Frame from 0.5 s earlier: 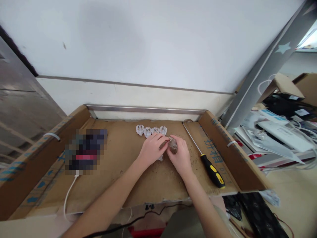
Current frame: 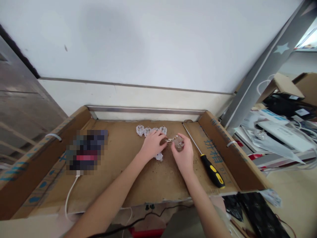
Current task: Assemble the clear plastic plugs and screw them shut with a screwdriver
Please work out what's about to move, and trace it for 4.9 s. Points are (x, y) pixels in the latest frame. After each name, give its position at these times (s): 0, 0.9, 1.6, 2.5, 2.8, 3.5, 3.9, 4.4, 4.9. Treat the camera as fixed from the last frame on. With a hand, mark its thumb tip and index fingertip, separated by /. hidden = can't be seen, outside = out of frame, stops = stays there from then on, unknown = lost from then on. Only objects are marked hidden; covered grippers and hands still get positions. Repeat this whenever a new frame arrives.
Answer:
clear plastic plug cover: (178, 142) (177, 143) (177, 143) (177, 143) (176, 143) (175, 142) (173, 141) (174, 140) (186, 137)
right hand: (175, 143)/(179, 134) (172, 145)/(176, 134) (172, 145)/(176, 136) (172, 146)/(176, 135) (173, 144)/(176, 135) (172, 145)/(175, 135) (172, 146)/(173, 134) (172, 146)/(174, 134) (184, 140)/(190, 133)

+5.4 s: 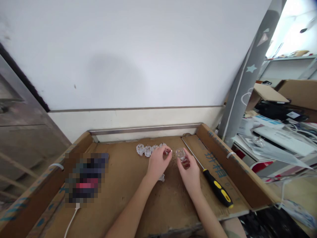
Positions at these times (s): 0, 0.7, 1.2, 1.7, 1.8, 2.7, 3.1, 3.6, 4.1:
clear plastic plug cover: (181, 155) (180, 155) (180, 156) (178, 156) (179, 155) (178, 158) (176, 156) (180, 162) (184, 158)
left hand: (170, 153)/(171, 151) (174, 155)/(177, 152) (174, 154)/(176, 153) (172, 153)/(172, 151) (172, 152)/(172, 150) (175, 155)/(177, 154) (174, 154)/(174, 149) (179, 157)/(179, 153) (167, 169)/(166, 162)
right hand: (180, 159)/(184, 148) (179, 159)/(181, 150) (176, 160)/(180, 149) (175, 160)/(178, 150) (175, 160)/(178, 150) (175, 162)/(176, 151) (174, 162)/(174, 150) (181, 156)/(175, 158) (187, 157)/(181, 153)

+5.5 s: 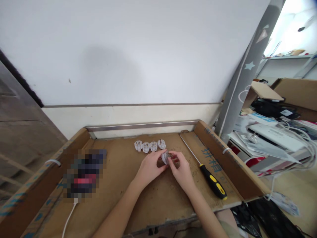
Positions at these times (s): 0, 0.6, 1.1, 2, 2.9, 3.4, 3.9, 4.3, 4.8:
clear plastic plug cover: (167, 158) (166, 157) (164, 154) (167, 155) (169, 156) (166, 160) (153, 147) stops
white plug body with pins: (165, 158) (165, 158) (162, 155) (164, 157) (165, 155) (162, 159) (150, 148) (149, 155) (148, 152)
black and yellow screwdriver: (204, 170) (204, 170) (204, 170) (204, 170) (204, 170) (204, 170) (204, 170) (230, 165) (205, 163)
left hand: (165, 165)/(167, 151) (165, 164)/(167, 149) (161, 152)/(164, 148) (166, 154)/(167, 152) (170, 162)/(170, 153) (171, 166)/(171, 154) (157, 150)/(155, 143) stops
right hand: (170, 159)/(169, 154) (170, 159)/(169, 153) (167, 160)/(166, 150) (170, 158)/(169, 153) (173, 156)/(171, 163) (170, 159)/(168, 165) (212, 190)/(213, 176) (235, 154)/(241, 152) (212, 148)/(217, 157)

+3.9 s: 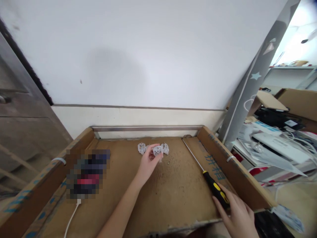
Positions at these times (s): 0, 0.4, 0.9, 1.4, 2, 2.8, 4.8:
clear plastic plug cover: (158, 151) (156, 153) (156, 151) (156, 151) (170, 173) stops
white plug body with pins: (158, 152) (157, 154) (157, 152) (157, 153) (170, 176) stops
black and yellow screwdriver: (208, 177) (240, 175) (215, 172) (210, 174) (255, 192) (233, 184) hidden
left hand: (162, 153)/(159, 147) (162, 155)/(159, 149) (162, 153)/(159, 147) (161, 153)/(159, 147) (173, 173)/(173, 161) (170, 167)/(171, 167) (172, 174)/(170, 172)
right hand: (216, 199)/(218, 184) (246, 163)/(251, 162) (225, 156)/(229, 166) (218, 158)/(223, 165) outside/(293, 184) unknown

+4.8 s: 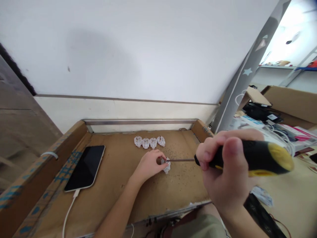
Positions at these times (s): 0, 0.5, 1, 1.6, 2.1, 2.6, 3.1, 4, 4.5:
black and yellow screwdriver: hidden hidden (216, 158) (212, 147) (205, 140) (201, 140) (192, 137) (183, 124) (183, 129)
left hand: (168, 164)/(166, 162) (168, 162)/(167, 162) (167, 161)/(168, 163) (167, 162)/(168, 162) (167, 162)/(167, 162) (166, 160)/(167, 161) (168, 163)/(168, 156) (169, 166)/(171, 155) (169, 167)/(171, 156)

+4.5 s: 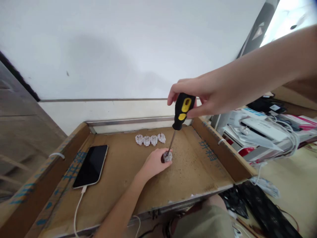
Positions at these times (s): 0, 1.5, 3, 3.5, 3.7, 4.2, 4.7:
left hand: (170, 162)/(172, 152) (170, 158)/(171, 152) stops
right hand: (186, 121)/(175, 107) (175, 117)/(163, 104) (177, 108)/(172, 100) (171, 107)/(178, 96) (170, 109)/(176, 98) (178, 114)/(175, 102) (171, 114)/(176, 104)

